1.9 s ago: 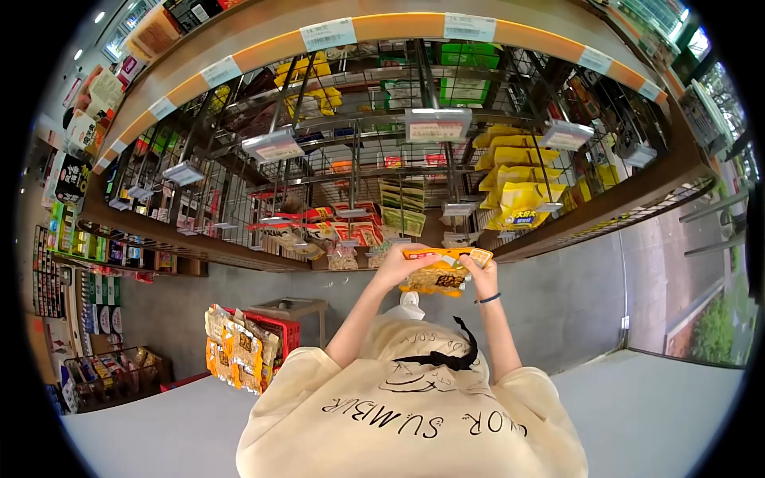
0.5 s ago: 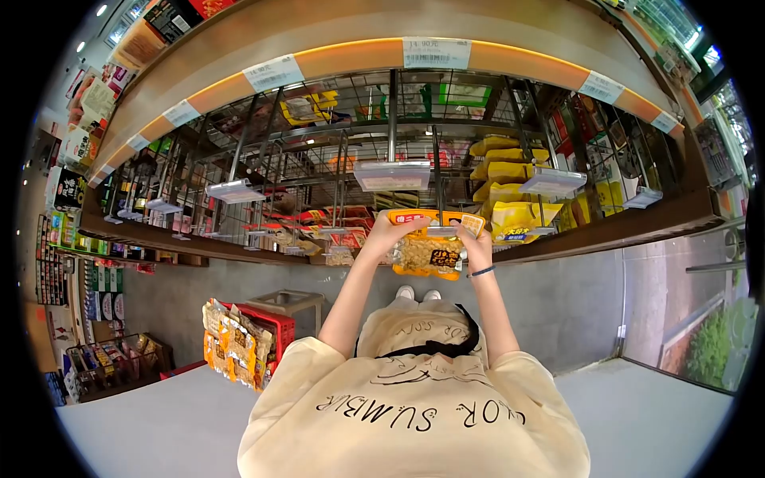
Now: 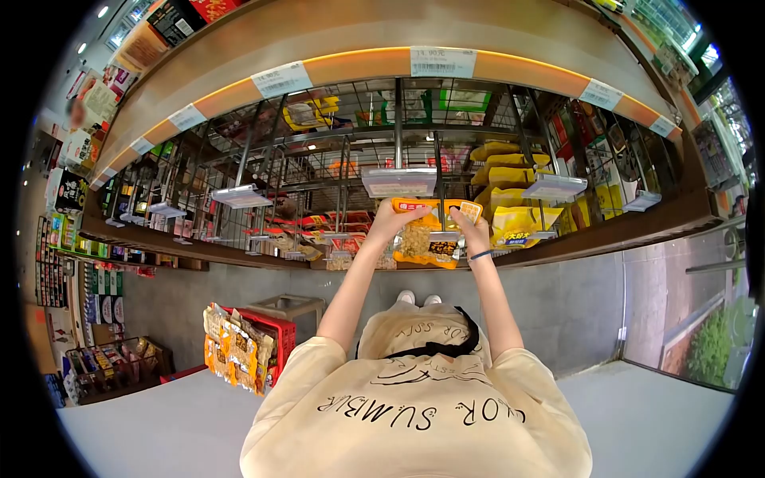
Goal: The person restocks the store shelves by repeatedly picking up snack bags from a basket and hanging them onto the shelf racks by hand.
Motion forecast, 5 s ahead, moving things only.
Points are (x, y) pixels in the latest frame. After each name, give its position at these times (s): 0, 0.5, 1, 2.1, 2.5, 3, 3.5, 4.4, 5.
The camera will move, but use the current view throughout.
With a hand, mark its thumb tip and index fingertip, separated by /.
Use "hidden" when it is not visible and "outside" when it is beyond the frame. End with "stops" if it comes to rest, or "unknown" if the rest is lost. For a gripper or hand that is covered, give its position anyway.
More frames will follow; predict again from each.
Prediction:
orange peanut snack bag: (429, 234) (436, 197) (434, 173) stops
orange peanut snack bag: (249, 361) (249, 361) (249, 361) (249, 361) (249, 361) (249, 361) (249, 361) (237, 347) (240, 344)
left hand: (428, 210)/(421, 207) (414, 178)/(404, 174) (423, 155)/(413, 149) (430, 257)/(424, 244) (416, 340)/(415, 333) (358, 390)/(353, 380) (362, 445)/(365, 444) (232, 373)/(232, 371) (222, 349)/(223, 354)
right hand: (454, 212)/(453, 210) (452, 175)/(453, 174) (450, 157)/(452, 155) (460, 220)/(472, 201) (465, 328)/(466, 324) (429, 335)/(429, 336) (343, 358)/(342, 358) (239, 327)/(238, 322) (226, 321)/(228, 315)

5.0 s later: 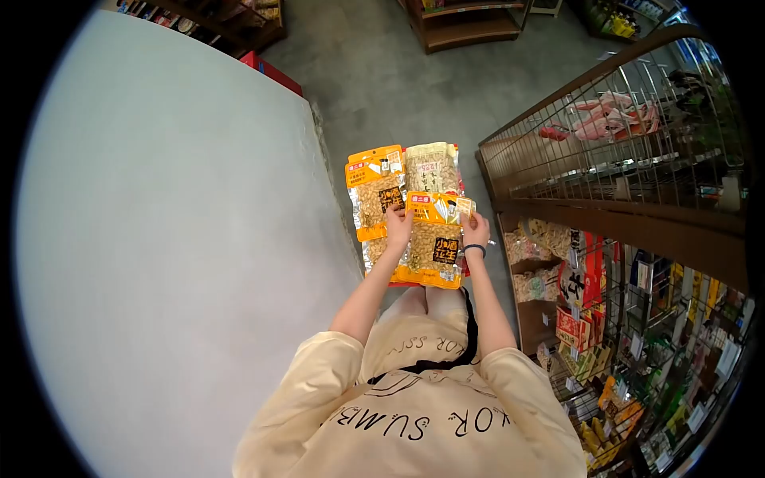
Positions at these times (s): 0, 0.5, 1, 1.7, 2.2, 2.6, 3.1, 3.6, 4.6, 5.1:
orange peanut snack bag: (435, 240) (432, 243) (428, 283) (442, 378) (473, 436) (484, 461) (502, 461) (541, 445) (584, 441) (586, 438)
left hand: (411, 211)/(396, 205) (418, 213)/(418, 216) (411, 262)/(416, 263) (439, 371)/(440, 365) (481, 433)/(481, 426) (496, 467)/(497, 460) (515, 470)/(512, 464) (559, 450)/(557, 444) (596, 448)/(596, 440) (599, 443)/(599, 435)
right hand: (464, 216)/(471, 213) (463, 219)/(468, 218) (461, 274)/(463, 269) (467, 394)/(473, 385) (484, 452)/(490, 447) (490, 472)/(494, 467) (511, 471)/(515, 465) (550, 452)/(552, 449) (588, 450)/(590, 447) (591, 447)/(593, 444)

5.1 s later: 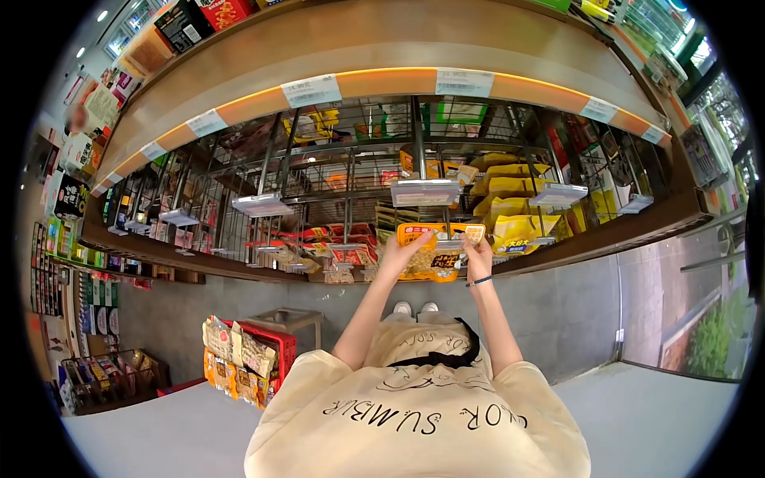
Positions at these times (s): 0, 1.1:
orange peanut snack bag: (434, 252) (431, 194)
left hand: (428, 235)/(425, 233) (411, 179)/(417, 181)
right hand: (463, 236)/(465, 230) (457, 176)/(459, 176)

